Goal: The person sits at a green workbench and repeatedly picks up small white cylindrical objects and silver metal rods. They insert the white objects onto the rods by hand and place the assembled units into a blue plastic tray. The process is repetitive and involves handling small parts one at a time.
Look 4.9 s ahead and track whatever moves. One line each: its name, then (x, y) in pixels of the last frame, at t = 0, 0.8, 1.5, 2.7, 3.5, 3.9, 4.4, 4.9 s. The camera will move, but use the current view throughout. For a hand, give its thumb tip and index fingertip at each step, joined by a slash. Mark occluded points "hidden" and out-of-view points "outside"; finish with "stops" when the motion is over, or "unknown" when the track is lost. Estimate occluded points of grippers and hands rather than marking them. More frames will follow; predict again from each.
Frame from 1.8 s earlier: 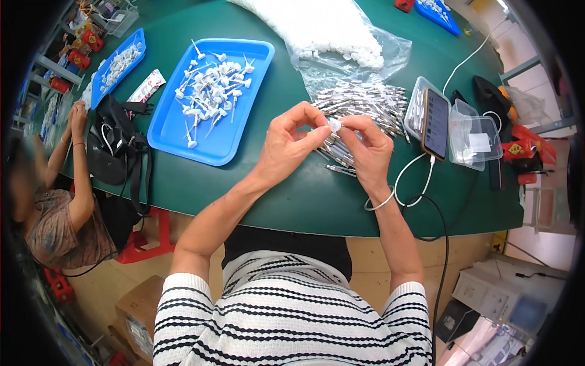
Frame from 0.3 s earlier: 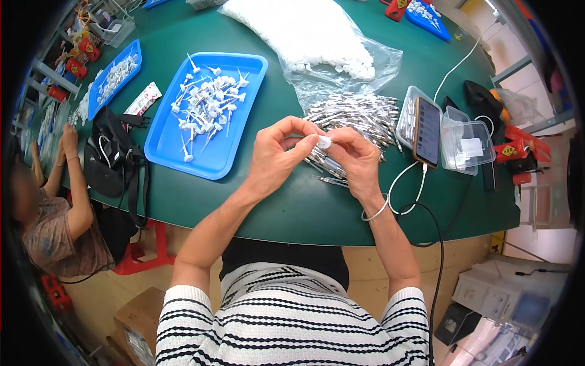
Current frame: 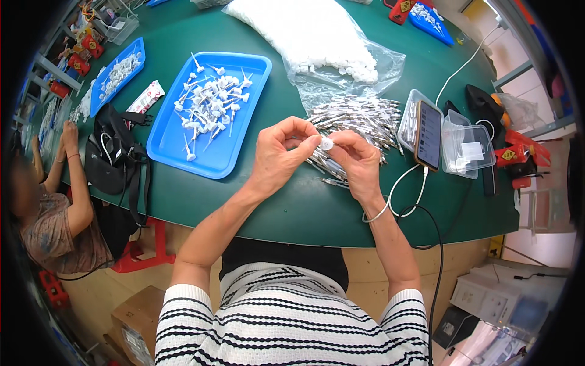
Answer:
small white cylindrical cap: hidden hidden hidden hidden hidden hidden (324, 101) (324, 137)
thin silver and white rod: hidden hidden hidden hidden (337, 150) (380, 126) (380, 123) (354, 131)
left hand: (317, 140)/(315, 136) (324, 139)/(325, 144) (315, 129)/(319, 139) (278, 135)/(282, 123) (310, 154)/(310, 156) (320, 78)/(312, 78) (322, 99)/(318, 97) (322, 138)/(327, 138)
right hand: (329, 150)/(328, 141) (334, 150)/(334, 143) (332, 149)/(333, 139) (358, 127)/(357, 113) (323, 161)/(316, 151) (367, 126)/(362, 121) (371, 124)/(360, 120) (353, 133)/(340, 130)

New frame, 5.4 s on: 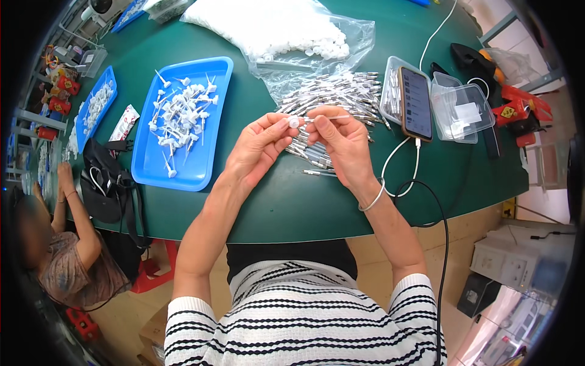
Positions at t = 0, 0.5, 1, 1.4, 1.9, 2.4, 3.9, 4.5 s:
small white cylindrical cap: (293, 122) (286, 120) (377, 126) (391, 119) (393, 122) (348, 117) (284, 124) (284, 125)
thin silver and white rod: (326, 118) (361, 113) (453, 107) (443, 103) (441, 105) (437, 131) (311, 115) (308, 118)
left hand: (284, 119)/(289, 117) (278, 119)/(284, 110) (383, 121)/(382, 96) (402, 115)/(396, 96) (403, 121)/(397, 99) (355, 118)/(355, 98) (274, 121)/(286, 114) (275, 120)/(287, 115)
right hand: (322, 120)/(313, 113) (353, 119)/(351, 112) (451, 105)/(442, 102) (442, 100)/(433, 101) (441, 99)/(434, 105) (431, 126)/(423, 123) (302, 121)/(298, 114) (300, 124)/(296, 117)

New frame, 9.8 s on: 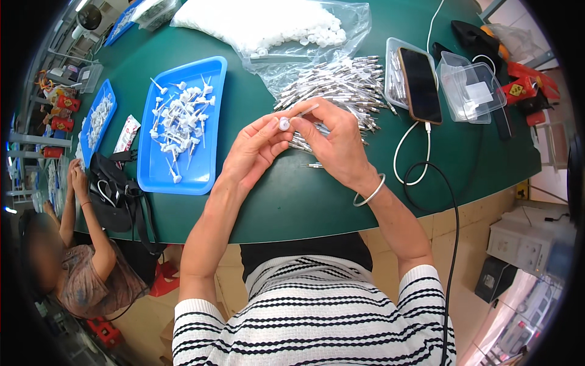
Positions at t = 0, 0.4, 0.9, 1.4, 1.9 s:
small white cylindrical cap: (284, 124) (282, 122) (284, 120) (272, 124) (93, 210)
thin silver and white rod: (304, 113) (303, 106) (341, 91) (331, 91) (369, 99)
left hand: (276, 120)/(288, 113) (271, 122)/(281, 110) (281, 120)/(289, 111) (274, 133)/(285, 123) (85, 224)/(86, 204)
right hand: (297, 120)/(295, 115) (311, 106)/(304, 101) (340, 90)/(331, 84) (336, 96)/(329, 89) (374, 104)/(364, 98)

